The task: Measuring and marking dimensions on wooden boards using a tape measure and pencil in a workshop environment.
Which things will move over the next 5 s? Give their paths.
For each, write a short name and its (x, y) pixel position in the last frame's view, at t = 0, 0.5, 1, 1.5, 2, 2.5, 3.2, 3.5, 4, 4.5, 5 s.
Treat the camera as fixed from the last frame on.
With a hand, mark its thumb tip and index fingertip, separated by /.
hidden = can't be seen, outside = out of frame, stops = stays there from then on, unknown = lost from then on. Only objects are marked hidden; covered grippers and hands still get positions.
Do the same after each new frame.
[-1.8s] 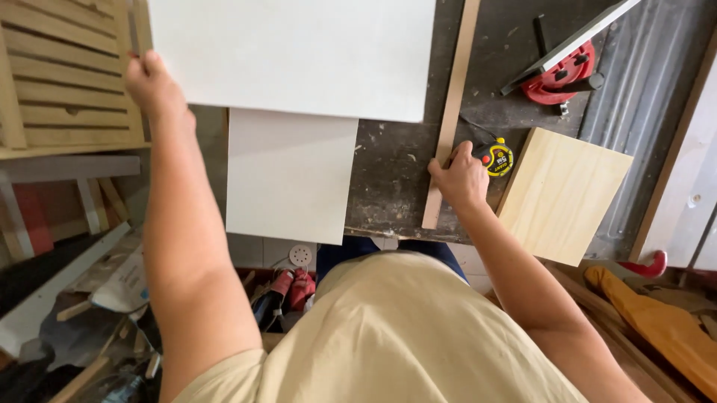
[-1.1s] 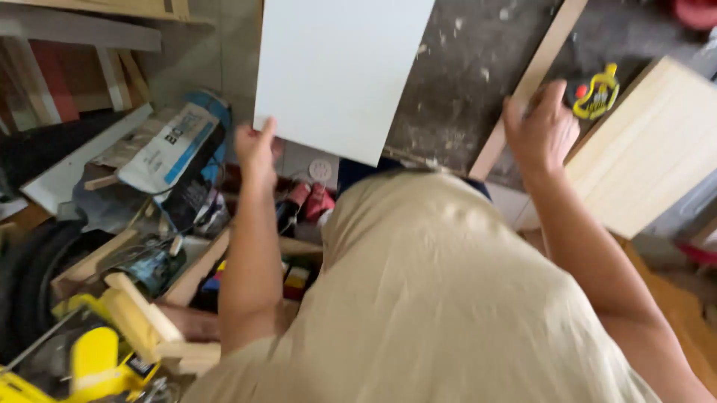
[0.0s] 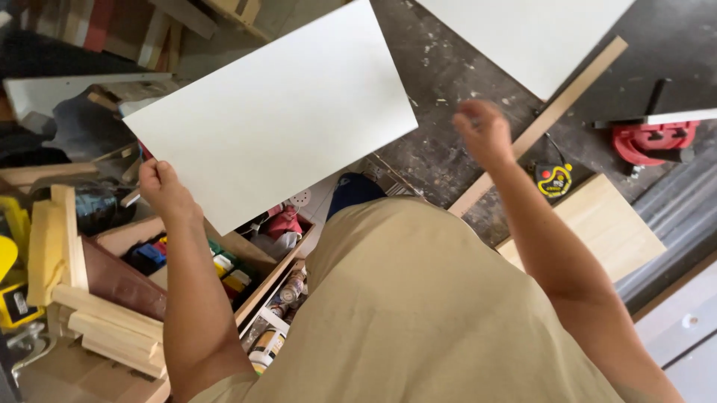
white rectangular board: (274, 118) (371, 97) (413, 70) stops
black and yellow tape measure: (552, 179) (552, 179) (537, 182) (461, 202) (487, 161) (544, 135) (518, 124) (545, 133) (532, 128) (529, 122) (527, 125)
red pencil: (146, 152) (269, 4) (366, 12) (459, 155) (359, 52) outside outside outside outside outside (481, 45)
left hand: (165, 162)/(169, 162) (273, 29)/(277, 24) (371, 62)/(375, 53) (454, 202)/(449, 185) (368, 84)/(366, 80) outside outside outside outside outside (484, 51)/(478, 44)
right hand: (456, 120)/(464, 108) (524, 184)/(551, 167) (517, 187)/(544, 171) (437, 219)/(459, 188) (472, 170)/(476, 150) (520, 114)/(542, 130) (497, 106)/(510, 131) (527, 110)/(535, 130) (521, 116)/(531, 128) (517, 113)/(525, 128) (518, 117)/(523, 130)

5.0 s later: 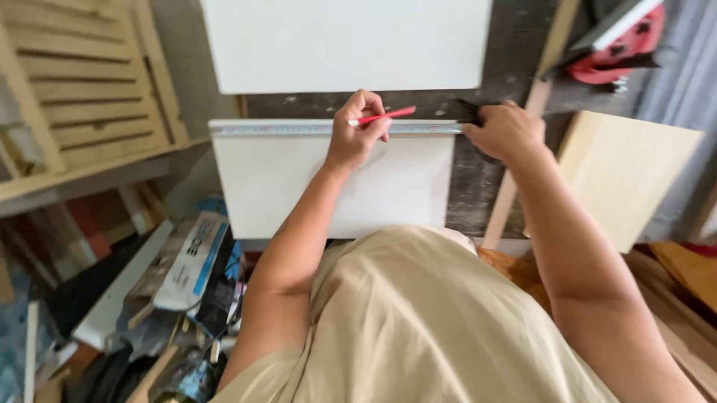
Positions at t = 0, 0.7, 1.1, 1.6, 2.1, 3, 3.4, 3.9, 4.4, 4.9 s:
black and yellow tape measure: (479, 120) (481, 121) (480, 119) (481, 119) (480, 121) (467, 198) (468, 197) (464, 199) stops
red pencil: (383, 115) (409, 122) (409, 122) (409, 123) (410, 122) (400, 188) (393, 191) (403, 202) stops
left hand: (390, 119)/(380, 116) (414, 122)/(413, 123) (413, 122)/(412, 124) (414, 121)/(414, 124) (415, 122)/(414, 123) (408, 188)/(401, 192) (401, 191)/(397, 195) (410, 204)/(411, 203) (412, 201)/(411, 201) (415, 204)/(415, 206)
right hand: (466, 126)/(479, 125) (466, 126)/(476, 124) (468, 126)/(477, 123) (468, 126)/(477, 124) (468, 126)/(477, 122) (453, 201)/(458, 211) (460, 200)/(466, 210) (456, 204)/(458, 206) stops

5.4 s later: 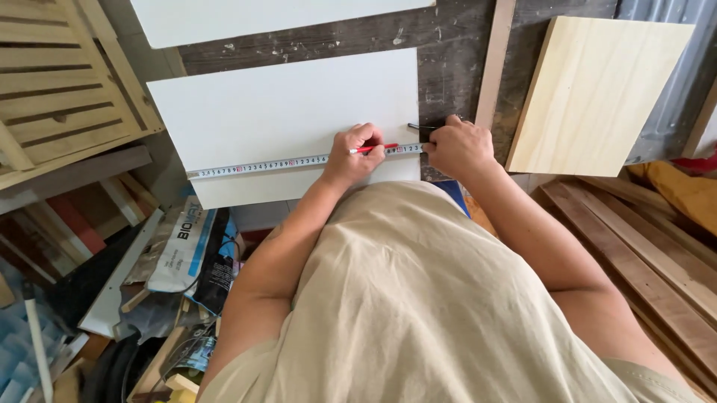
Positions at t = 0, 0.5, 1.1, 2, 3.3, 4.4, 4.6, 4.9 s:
black and yellow tape measure: (436, 142) (435, 142) (436, 141) (427, 155) (202, 118) (214, 131) stops
red pencil: (374, 148) (375, 148) (375, 148) (362, 147) (179, 131) hidden hidden hidden
long thin wooden strip: (493, 67) (493, 67) (493, 67) (493, 67) (479, 93) (411, 147) stops
left hand: (382, 147)/(380, 147) (383, 147)/(382, 147) (383, 147)/(382, 146) (380, 153)/(387, 156) (248, 120)/(203, 117) (417, 234)/(414, 244) (418, 234)/(416, 245) (417, 231)/(418, 239)
right hand: (429, 148)/(432, 150) (429, 148)/(433, 151) (430, 148)/(433, 152) (412, 159)/(417, 161) (459, 151)/(477, 145) (404, 153)/(407, 111) (402, 158)/(403, 111) (402, 162)/(400, 109)

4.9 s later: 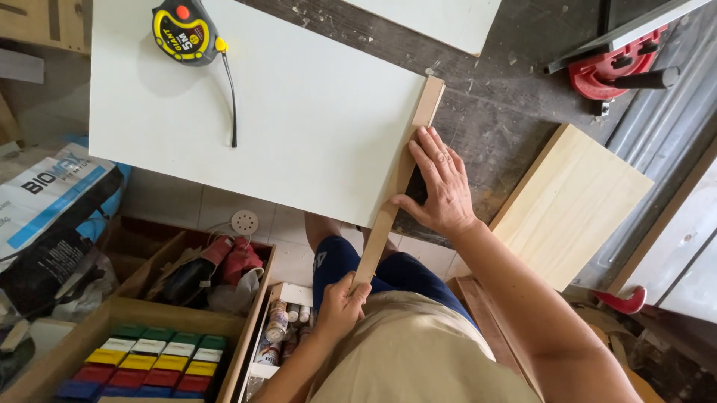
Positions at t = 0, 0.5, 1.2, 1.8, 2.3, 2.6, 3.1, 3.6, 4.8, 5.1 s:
red pencil: hidden hidden hidden hidden hidden hidden hidden (308, 257) (367, 209) (366, 209)
left hand: (367, 285)/(363, 295) (365, 281)/(360, 293) (370, 283)/(365, 292) (368, 283)/(363, 291) (369, 281)/(358, 295) (369, 281)/(357, 296) (369, 281)/(359, 295) (334, 266)/(329, 259) (381, 203)/(382, 196) (380, 202)/(383, 197)

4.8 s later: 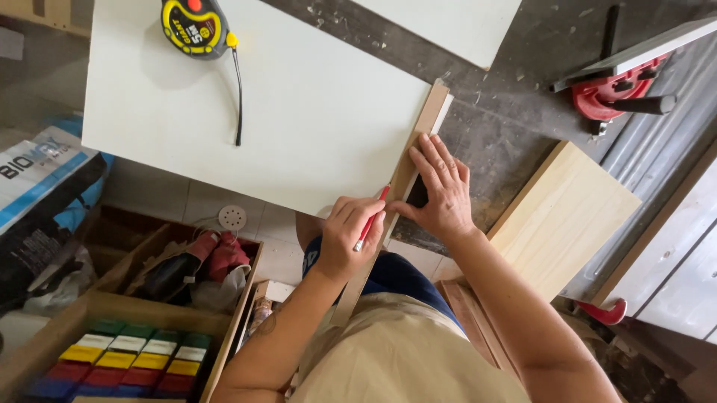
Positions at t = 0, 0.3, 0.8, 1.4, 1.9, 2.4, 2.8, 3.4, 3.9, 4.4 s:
red pencil: (372, 218) (372, 218) (349, 261) (417, 114) (339, 267) (348, 281) (394, 256) (375, 121) (354, 120) (354, 120)
long thin wooden strip: (393, 199) (392, 200) (392, 198) (392, 207) (391, 197) (400, 215) (468, 182) (515, 147) stops
red miter gauge with metal fence: (616, 87) (616, 87) (616, 87) (616, 87) (616, 87) (616, 87) (616, 87) (616, 87) (622, 79) (458, 253)
left hand: (384, 211)/(386, 205) (384, 211)/(387, 205) (362, 244)/(363, 249) (423, 109)/(427, 104) (350, 253)/(352, 261) (359, 284)/(356, 278) (408, 263)/(404, 259) (372, 152)/(388, 136) (311, 200)/(316, 182) (460, 256)/(471, 186)
right hand: (382, 211)/(411, 148) (383, 210)/(411, 149) (381, 210)/(411, 148) (383, 208)/(413, 147) (382, 208)/(411, 148) (403, 218)/(428, 161) (457, 249)/(460, 248) (514, 236)/(522, 230) (642, 93)/(652, 105) (474, 288)/(485, 271)

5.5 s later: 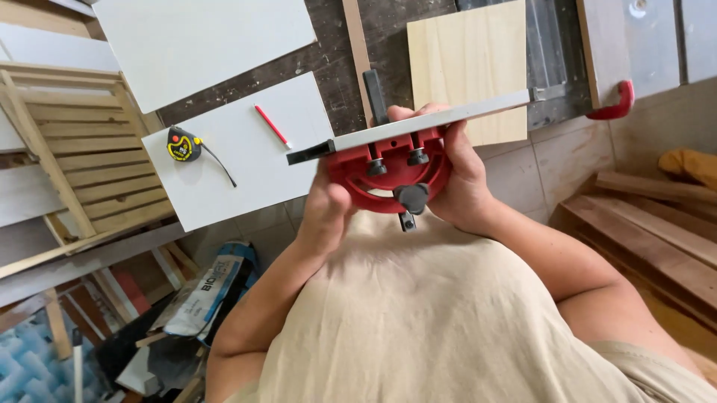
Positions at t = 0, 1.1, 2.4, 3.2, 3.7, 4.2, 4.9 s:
red miter gauge with metal fence: (391, 168) (387, 152) (410, 150) (415, 155) (415, 155) (417, 149) (455, 137)
left hand: (339, 197)/(365, 138) (406, 208)/(404, 195) (429, 228)/(397, 130) (419, 215)/(402, 148) (424, 215)/(404, 146) (424, 220)/(410, 143) (438, 125)/(434, 99)
right hand: (461, 121)/(420, 115) (464, 106)/(427, 98) (468, 101)/(431, 105) (474, 102)/(424, 111) (475, 103)/(421, 112) (474, 95)/(421, 105) (522, 110)/(466, 93)

